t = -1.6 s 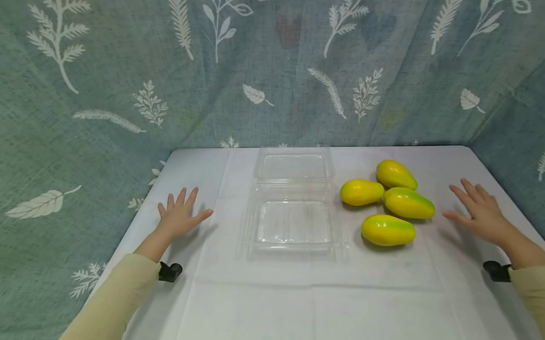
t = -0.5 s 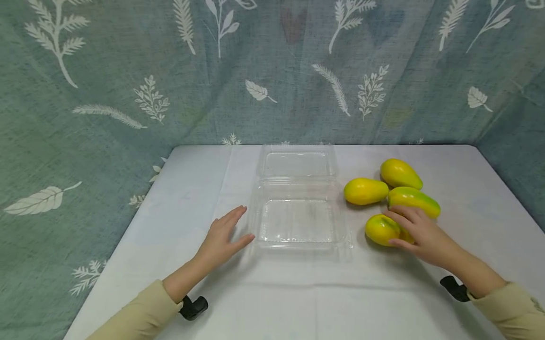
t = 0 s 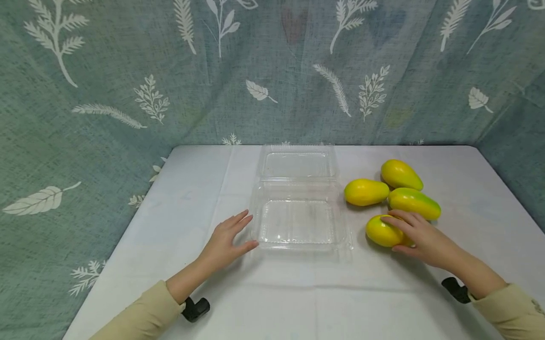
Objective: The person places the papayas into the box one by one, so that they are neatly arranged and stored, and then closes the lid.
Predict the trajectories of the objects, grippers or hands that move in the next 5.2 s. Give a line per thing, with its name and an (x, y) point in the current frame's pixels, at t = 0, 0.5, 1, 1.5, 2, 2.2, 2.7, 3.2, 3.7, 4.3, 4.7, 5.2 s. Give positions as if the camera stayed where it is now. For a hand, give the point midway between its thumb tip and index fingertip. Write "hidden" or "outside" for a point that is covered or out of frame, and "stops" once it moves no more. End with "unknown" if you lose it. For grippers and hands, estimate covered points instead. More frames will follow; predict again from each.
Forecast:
yellow-green papaya: (392, 231) (390, 231) (388, 221) (378, 203) (365, 193) (358, 190) (341, 188) (330, 193) (325, 197) stops
right hand: (377, 234) (378, 234) (376, 224) (369, 205) (353, 195) (347, 192) (333, 188) (319, 191) (311, 193) (308, 194) (311, 192) (332, 185)

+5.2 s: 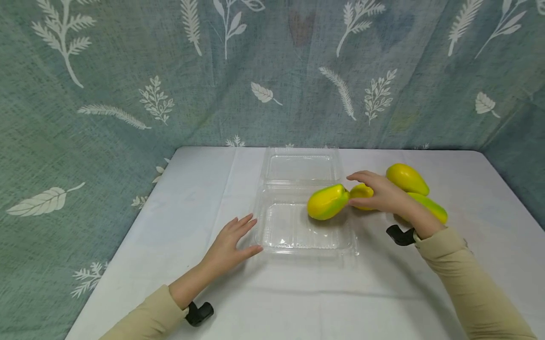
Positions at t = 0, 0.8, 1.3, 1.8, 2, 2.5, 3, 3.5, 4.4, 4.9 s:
yellow papaya with green stripe: (427, 207) (427, 207) (427, 207) (419, 209) (419, 210) (418, 212) (420, 211) (417, 202) (385, 199) (366, 207)
right hand: (338, 189) (391, 197) (406, 204) (407, 208) (407, 208) (409, 213) (410, 211) (409, 204) (375, 202) (356, 209)

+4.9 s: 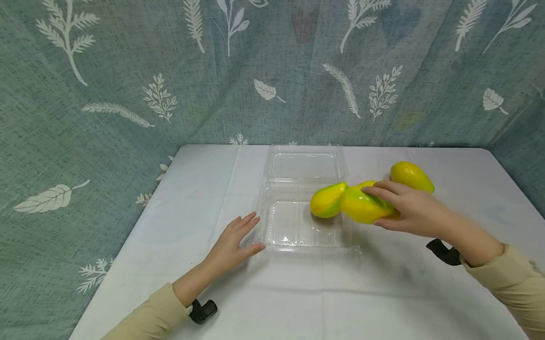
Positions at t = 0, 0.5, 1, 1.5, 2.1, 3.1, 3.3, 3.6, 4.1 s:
yellow papaya with green stripe: (370, 205) (350, 216) (338, 223) (330, 229) (327, 231) stops
right hand: (359, 207) (339, 218) (327, 225) (318, 230) (314, 231) (316, 228) (326, 213) (348, 191) (360, 190)

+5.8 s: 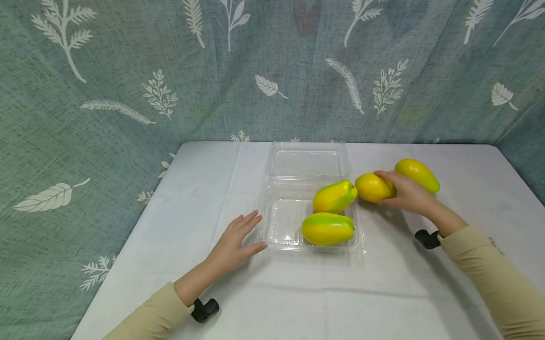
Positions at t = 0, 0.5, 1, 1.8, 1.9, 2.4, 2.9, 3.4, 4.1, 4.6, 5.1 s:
yellow papaya: (376, 188) (380, 177) (372, 164) (334, 166) (328, 168) (305, 180) (294, 186) (289, 194) (288, 201) stops
right hand: (367, 188) (371, 177) (361, 165) (324, 166) (318, 168) (295, 179) (283, 186) (277, 194) stops

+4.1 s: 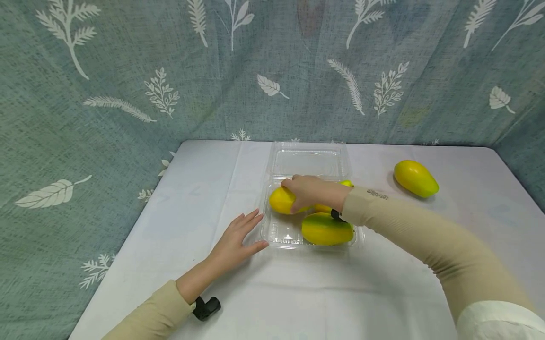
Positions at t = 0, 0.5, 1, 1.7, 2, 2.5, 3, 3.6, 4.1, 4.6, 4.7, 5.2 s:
right hand: (275, 199) (275, 198) (279, 197) (330, 155) (364, 149) (390, 154) (400, 165) (400, 170) (401, 172) (401, 172) (401, 172) (402, 165)

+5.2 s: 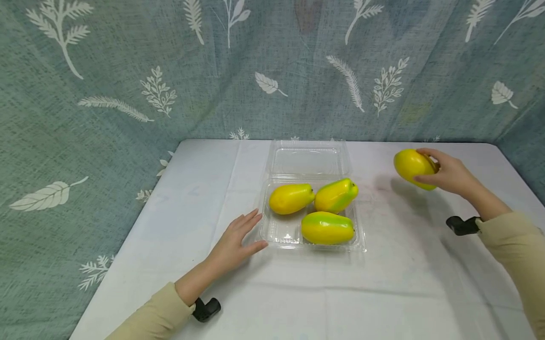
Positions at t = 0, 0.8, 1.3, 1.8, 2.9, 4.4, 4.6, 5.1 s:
yellow papaya with green tip: (416, 169) (401, 167) (380, 171) (354, 182) (305, 208) (285, 227) stops
right hand: (402, 163) (390, 165) (368, 170) (342, 182) (294, 206) (268, 224) stops

